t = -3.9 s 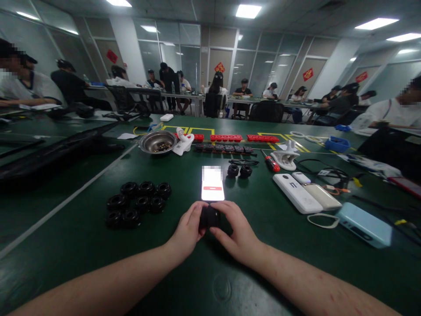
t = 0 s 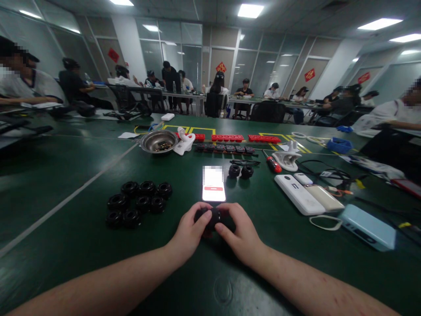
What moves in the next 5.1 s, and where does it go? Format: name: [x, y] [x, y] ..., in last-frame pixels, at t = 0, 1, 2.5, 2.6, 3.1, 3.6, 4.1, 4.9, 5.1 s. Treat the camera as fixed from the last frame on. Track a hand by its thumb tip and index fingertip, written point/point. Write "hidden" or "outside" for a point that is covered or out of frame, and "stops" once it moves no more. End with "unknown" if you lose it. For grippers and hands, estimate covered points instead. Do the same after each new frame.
right hand: [238, 222]/[238, 206] [236, 225]/[236, 209] [241, 222]/[242, 197] [240, 219]/[241, 201] [239, 220]/[239, 205] [239, 220]/[239, 209] [235, 228]/[241, 204] [238, 227]/[237, 211] [238, 228]/[240, 206]

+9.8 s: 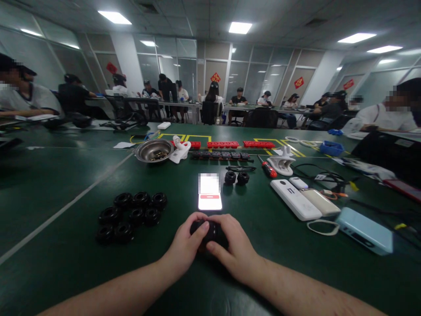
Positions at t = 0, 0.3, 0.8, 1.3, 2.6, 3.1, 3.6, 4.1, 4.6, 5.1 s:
right hand: [229, 242]/[228, 217] [230, 243]/[230, 213] [231, 240]/[234, 211] [233, 241]/[236, 214] [232, 233]/[229, 219] [230, 241]/[228, 219] [229, 241]/[229, 215] [233, 238]/[226, 216] [230, 239]/[228, 219] [229, 240]/[228, 213]

